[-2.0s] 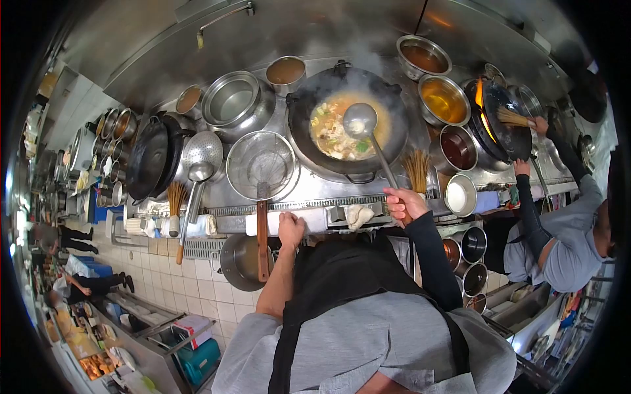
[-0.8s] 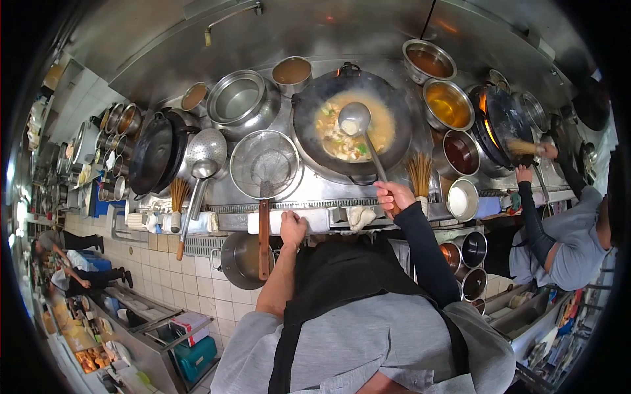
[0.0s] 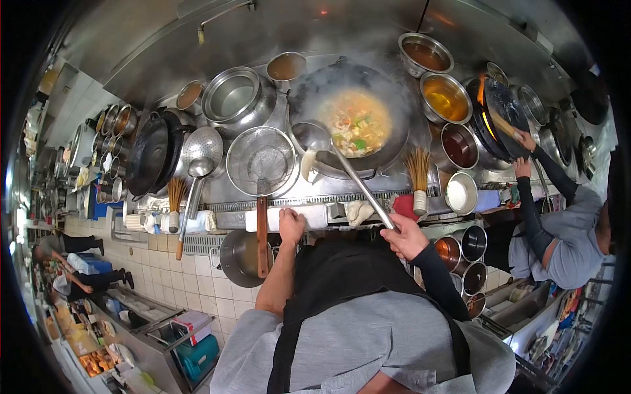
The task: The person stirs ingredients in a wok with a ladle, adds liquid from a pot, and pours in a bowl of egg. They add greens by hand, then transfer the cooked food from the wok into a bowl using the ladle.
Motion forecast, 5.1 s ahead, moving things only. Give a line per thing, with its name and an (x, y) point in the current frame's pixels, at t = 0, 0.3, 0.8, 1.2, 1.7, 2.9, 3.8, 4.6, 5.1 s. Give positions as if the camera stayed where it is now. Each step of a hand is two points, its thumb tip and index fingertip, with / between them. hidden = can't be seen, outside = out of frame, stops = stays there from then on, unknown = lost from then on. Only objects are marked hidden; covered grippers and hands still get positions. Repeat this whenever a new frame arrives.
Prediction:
long-handled steel ladle: (342, 161) (386, 155) (386, 166) (378, 168) (378, 153) (352, 148) (374, 159) (365, 148) (374, 167)
right hand: (383, 233)/(383, 226) (404, 218)/(403, 213) (407, 224)/(404, 221) (402, 219)/(397, 218) (393, 200)/(390, 200) (383, 194)/(372, 193) (391, 209)/(388, 208) (394, 195)/(385, 196) (402, 219)/(396, 217)

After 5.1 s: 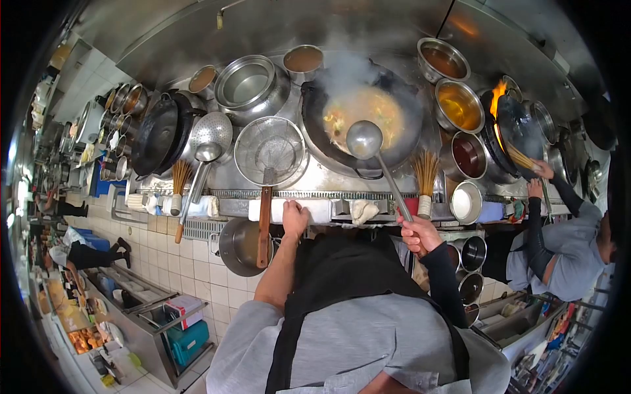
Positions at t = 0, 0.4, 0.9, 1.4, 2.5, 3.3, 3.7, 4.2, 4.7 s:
long-handled steel ladle: (385, 167) (384, 164) (378, 172) (398, 113) (387, 145) (469, 237) (465, 236) (469, 239) (474, 241)
left hand: (304, 208)/(298, 209) (303, 208)/(298, 208) (302, 210)/(297, 208) (302, 211)/(297, 209) (369, 180)/(375, 175) (448, 210)/(443, 212) (454, 208)/(453, 212) stops
right hand: (407, 222)/(401, 220) (406, 218)/(401, 216) (411, 213)/(401, 213) (394, 154)/(396, 154) (389, 197)/(393, 194) (436, 280)/(445, 275) (436, 276)/(448, 272) (449, 288)/(458, 277) (457, 288)/(465, 276)

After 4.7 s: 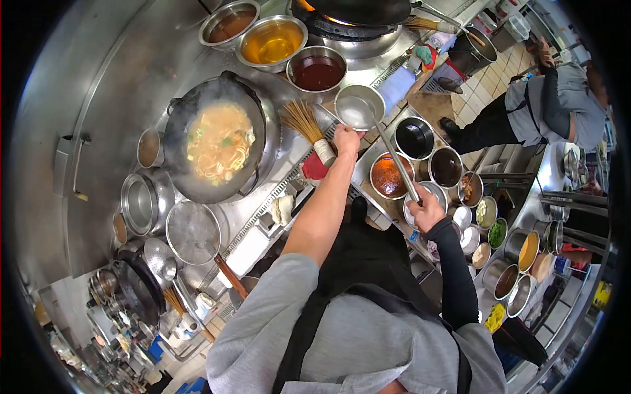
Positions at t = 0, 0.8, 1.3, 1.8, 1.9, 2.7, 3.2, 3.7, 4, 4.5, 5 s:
long-handled steel ladle: (386, 143) (391, 138) (394, 139) (379, 136) (359, 137) (216, 167) (213, 161) (225, 161) (211, 162) (230, 165) (218, 152)
left hand: (349, 125)/(352, 126) (350, 125)/(352, 126) (349, 123)/(353, 125) (350, 164)/(351, 168) (339, 203)/(339, 206) (291, 299)/(295, 299) (294, 289)/(292, 290) (293, 284)/(292, 283) (293, 287)/(295, 287) (286, 287)/(287, 286) (249, 244)/(250, 243)
right hand: (411, 203)/(412, 182) (418, 200)/(416, 180) (422, 190)/(413, 182) (420, 204)/(407, 191) (408, 208)/(393, 195) (260, 183)/(252, 188) (258, 174)/(250, 177) (274, 185)/(268, 175) (258, 185)/(254, 177) (273, 188)/(269, 179) (274, 195)/(268, 177)

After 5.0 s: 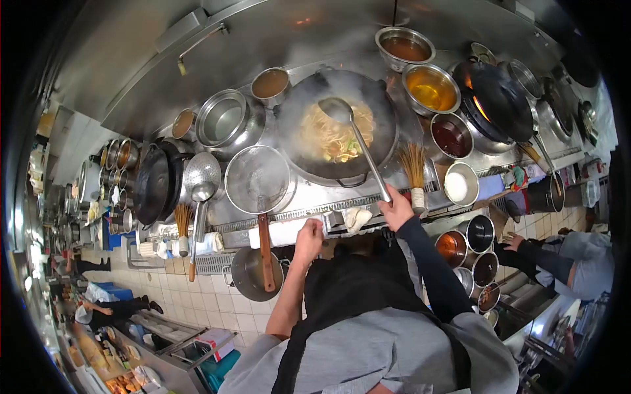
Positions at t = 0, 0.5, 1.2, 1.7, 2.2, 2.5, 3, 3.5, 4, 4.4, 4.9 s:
long-handled steel ladle: (360, 139) (460, 198) (467, 216) (479, 215) (478, 215) (437, 180) (365, 124) (352, 133) (348, 140) (360, 132) (358, 146)
left hand: (321, 226)/(321, 226) (423, 201)/(423, 199) (449, 190)/(449, 189) (445, 203)/(442, 207) (325, 258)/(323, 260) (299, 279)/(296, 281) (294, 290)/(294, 290) (294, 284)/(293, 284) (302, 293)/(303, 294) (304, 290)/(303, 289) (311, 296)/(311, 297)
right hand: (380, 205)/(381, 188) (437, 272)/(447, 256) (449, 272)/(459, 262) (468, 273)/(464, 262) (462, 274)/(459, 263) (444, 255)/(438, 242) (392, 210)/(392, 190) (373, 188)/(373, 181) (370, 185)/(374, 186) (380, 177)/(381, 160) (379, 182)/(379, 166)

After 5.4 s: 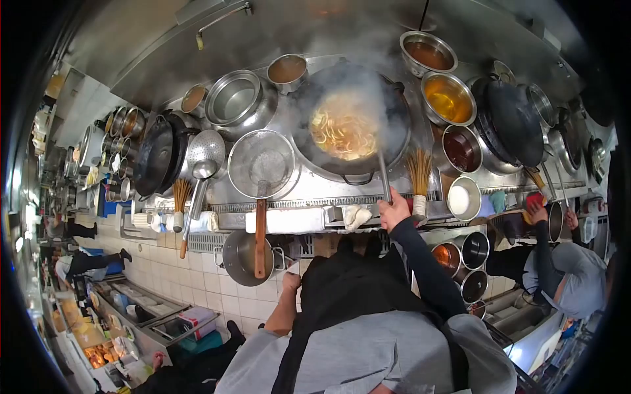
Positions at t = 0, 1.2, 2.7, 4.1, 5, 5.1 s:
long-handled steel ladle: (381, 153) (383, 129) (350, 133) (363, 132) (432, 271) (437, 309)
left hand: (295, 275)/(294, 276) (292, 264)/(292, 262) (291, 271)/(289, 272) (298, 257)/(299, 261) (328, 256)/(324, 256) (344, 261)/(339, 261)
right hand: (382, 200)/(386, 188) (386, 193)/(398, 177) (363, 188)/(370, 170) (378, 168)/(384, 151) (399, 335)/(403, 328) (400, 360)/(404, 358)

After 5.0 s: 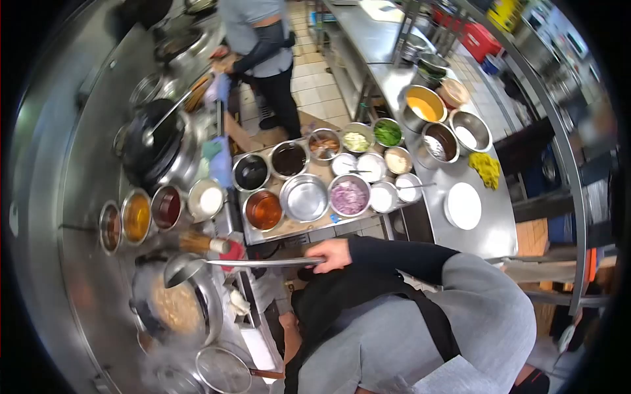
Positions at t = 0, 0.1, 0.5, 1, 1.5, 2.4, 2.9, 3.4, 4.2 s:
long-handled steel ladle: (232, 263) (278, 238) (432, 171) (477, 140) (460, 113) (448, 118) (452, 120) (456, 128) (467, 132)
left hand: (294, 311)/(294, 315) (293, 298)/(295, 302) (376, 230)/(375, 232) (451, 206)/(453, 196) (452, 214)/(446, 208) (430, 202)/(425, 206) (420, 203)/(416, 207) (376, 230)/(373, 232) (334, 331)/(337, 332)
right hand: (317, 273)/(311, 267) (357, 254)/(359, 246) (436, 234)/(438, 238) (471, 187)/(471, 194) (464, 143)/(464, 146) (465, 151)/(454, 148) (465, 152)/(456, 149) (468, 157)/(460, 154) (480, 150)/(472, 149)

